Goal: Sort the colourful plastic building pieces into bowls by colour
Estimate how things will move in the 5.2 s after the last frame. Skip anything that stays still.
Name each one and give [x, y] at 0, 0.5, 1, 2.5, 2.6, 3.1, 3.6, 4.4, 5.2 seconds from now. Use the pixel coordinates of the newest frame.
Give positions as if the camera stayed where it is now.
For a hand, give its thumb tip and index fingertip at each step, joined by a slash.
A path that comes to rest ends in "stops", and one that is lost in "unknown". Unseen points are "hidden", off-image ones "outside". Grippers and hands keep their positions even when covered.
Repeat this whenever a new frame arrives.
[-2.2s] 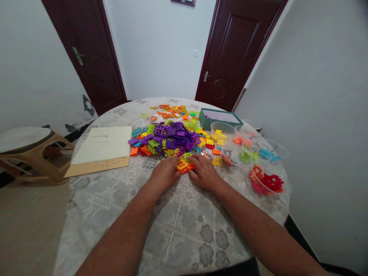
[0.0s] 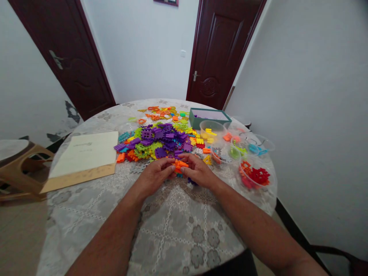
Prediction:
orange ridged block: [179, 166] [221, 140] [229, 136] hidden hidden hidden hidden hidden hidden
orange ridged block: [183, 163] [224, 138] [235, 137] hidden hidden hidden hidden hidden hidden
orange ridged block: [206, 151] [206, 151] [206, 151] hidden hidden hidden [198, 165] [187, 168] [193, 163]
left hand: [177, 167]/[179, 165] [177, 167]/[177, 165] [175, 167]/[176, 165] [163, 161]/[165, 163] [163, 161]/[165, 162] [166, 165]/[168, 163] [170, 171]/[173, 163] [169, 172]/[172, 171] [166, 167]/[169, 165]
right hand: [180, 169]/[177, 159] [221, 143]/[218, 139] [241, 127]/[241, 122] [196, 159]/[197, 150] [195, 161]/[193, 154] [199, 161]/[198, 157] [201, 168]/[201, 166] [188, 170]/[186, 169] [193, 164]/[192, 161]

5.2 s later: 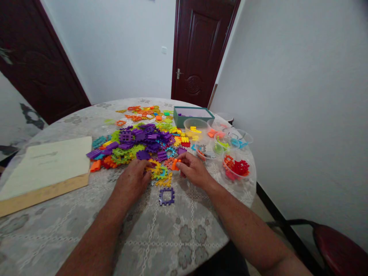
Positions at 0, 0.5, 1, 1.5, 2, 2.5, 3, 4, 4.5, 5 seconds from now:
orange ridged block: [176, 164] [183, 154] [218, 124] hidden hidden hidden hidden hidden hidden hidden
salmon toothed square piece: [170, 163] [170, 163] [170, 163] [170, 163] [171, 166] [230, 163] [225, 163] hidden hidden hidden
purple square frame: [167, 196] [167, 196] [167, 196] [167, 196] [167, 196] [167, 196] [167, 196] [180, 117] hidden hidden
yellow square frame: [153, 166] [153, 166] [147, 164] [143, 165] [145, 165] [145, 165] [146, 167] [145, 167] [136, 165] [141, 169]
left hand: [148, 172]/[152, 168] [147, 169]/[151, 167] [142, 168]/[147, 165] [137, 167]/[141, 154] [138, 166]/[142, 154] [140, 165]/[143, 154] [139, 167]/[144, 156] [138, 167]/[142, 156] [132, 163]/[134, 155] [142, 167]/[141, 158]
right hand: [176, 165]/[175, 162] [186, 154]/[187, 153] [224, 126]/[220, 124] [184, 158]/[179, 154] [175, 166]/[171, 161] [235, 164]/[232, 161] [211, 177]/[206, 173] [185, 122]/[184, 122] [163, 169]/[165, 165] [163, 173]/[164, 173]

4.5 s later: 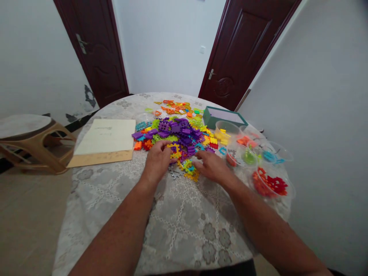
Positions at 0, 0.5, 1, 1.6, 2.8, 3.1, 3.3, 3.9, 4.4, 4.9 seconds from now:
lime green toothed frame: [188, 166] [189, 165] [240, 139] [258, 152] [249, 158] [249, 158] [249, 158] [249, 158] hidden hidden
yellow square frame: [175, 152] [178, 156] [178, 156] [178, 155] [181, 157] [173, 150] [173, 151] [183, 158] [176, 150] [171, 147]
yellow triangle piece: [193, 176] [193, 176] [193, 176] [193, 176] [185, 160] [176, 152] [176, 153] hidden hidden hidden
yellow piece with white window: hidden hidden [186, 164] [186, 164] [184, 165] [184, 165] [184, 165] [189, 156] [176, 152] [171, 150]
light blue toothed piece: hidden hidden [191, 169] [191, 169] [191, 169] [191, 169] [191, 169] [191, 169] [190, 167] [194, 181]
left hand: [171, 149]/[172, 143] [178, 155]/[177, 147] [176, 155]/[179, 151] [176, 150]/[177, 145] [185, 156]/[185, 149] [174, 150]/[174, 141] [175, 147]/[173, 141] [184, 151]/[182, 146] [178, 152]/[177, 142] [171, 151]/[168, 137]
right hand: [194, 162]/[195, 159] [193, 166]/[194, 166] [247, 143]/[245, 142] [265, 142]/[262, 140] [189, 157]/[188, 154] [185, 171]/[186, 164] [186, 171]/[186, 166] [192, 164]/[192, 156] [192, 171]/[192, 165] [198, 186]/[194, 178]

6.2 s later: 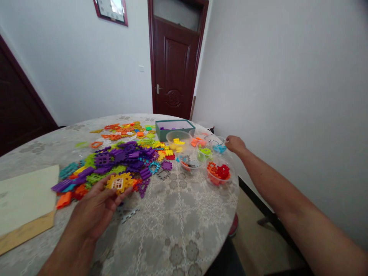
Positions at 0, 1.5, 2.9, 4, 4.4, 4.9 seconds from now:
yellow square frame: [121, 182] [173, 169] [212, 139] [231, 153] [215, 166] [180, 137]
yellow piece with white window: [118, 183] [174, 169] [214, 139] [233, 153] [217, 166] [181, 136]
left hand: [120, 190]/[116, 175] [142, 192]/[144, 182] [139, 204]/[148, 188] [137, 200]/[146, 187] [136, 200]/[145, 187] [144, 207]/[153, 189]
right hand: [228, 143]/[227, 142] [175, 172]/[177, 171] [213, 140]/[215, 142] [231, 154]/[230, 154] [223, 170]/[218, 165] [185, 135]/[183, 134]

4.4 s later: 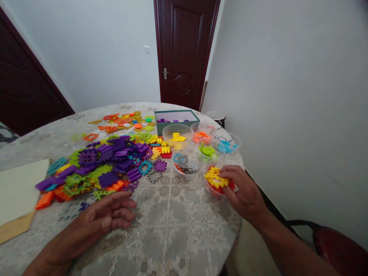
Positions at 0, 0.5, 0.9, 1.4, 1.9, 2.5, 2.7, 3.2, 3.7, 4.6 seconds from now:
yellow square frame: [216, 178] [176, 133] [177, 136] [178, 139] stops
yellow piece with white window: [218, 179] [178, 132] hidden hidden hidden hidden hidden hidden hidden hidden
purple solid square piece: [160, 165] [160, 165] [160, 165] [156, 170] [151, 177] [146, 190] [134, 196] [88, 193] [87, 194] [84, 194]
grey toothed frame: [155, 176] [155, 176] [155, 176] hidden hidden hidden hidden [141, 198] [152, 171] [179, 171]
left hand: [110, 215]/[128, 194] [115, 227]/[133, 201] [88, 207]/[104, 190] [75, 196]/[85, 189] [105, 202]/[112, 196] [118, 213]/[128, 199] [122, 211]/[127, 189] [77, 194]/[85, 184] [81, 198]/[78, 189] [76, 197]/[73, 190]
right hand: [226, 184]/[218, 178] [183, 131]/[181, 129] [168, 138]/[168, 137] [152, 176]/[158, 168] [143, 186]/[145, 181] [143, 192]/[143, 189] [133, 202]/[130, 193] [141, 206]/[145, 202] [151, 180]/[151, 179] [122, 209]/[120, 192]

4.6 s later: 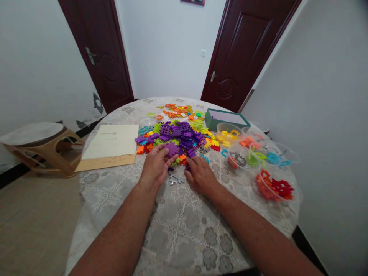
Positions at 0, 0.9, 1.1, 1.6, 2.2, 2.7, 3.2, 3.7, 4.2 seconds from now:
purple solid square piece: [171, 150] [184, 163] [178, 153] [178, 153] [183, 157] [187, 159] [190, 161] [194, 161] [189, 156]
purple triangle piece: [188, 166] [184, 163] [178, 153] [179, 153] [184, 157] hidden hidden hidden [186, 157]
light blue square frame: [205, 159] [205, 159] [205, 159] [203, 160] [193, 152] [185, 159] [190, 161] [193, 162] [219, 147]
left hand: [170, 150]/[168, 145] [186, 161]/[186, 153] [178, 156]/[178, 147] [177, 157]/[176, 147] [183, 160]/[182, 151] [188, 162]/[188, 153] [192, 165]/[192, 150] [192, 167]/[193, 153] [188, 161]/[185, 149]
right hand: [186, 172]/[185, 160] [190, 171]/[183, 158] [205, 160]/[201, 149] [204, 165]/[204, 152] [201, 164]/[193, 153] [194, 169]/[183, 162] [192, 166]/[192, 155] [195, 165]/[192, 155] [220, 153]/[219, 140]

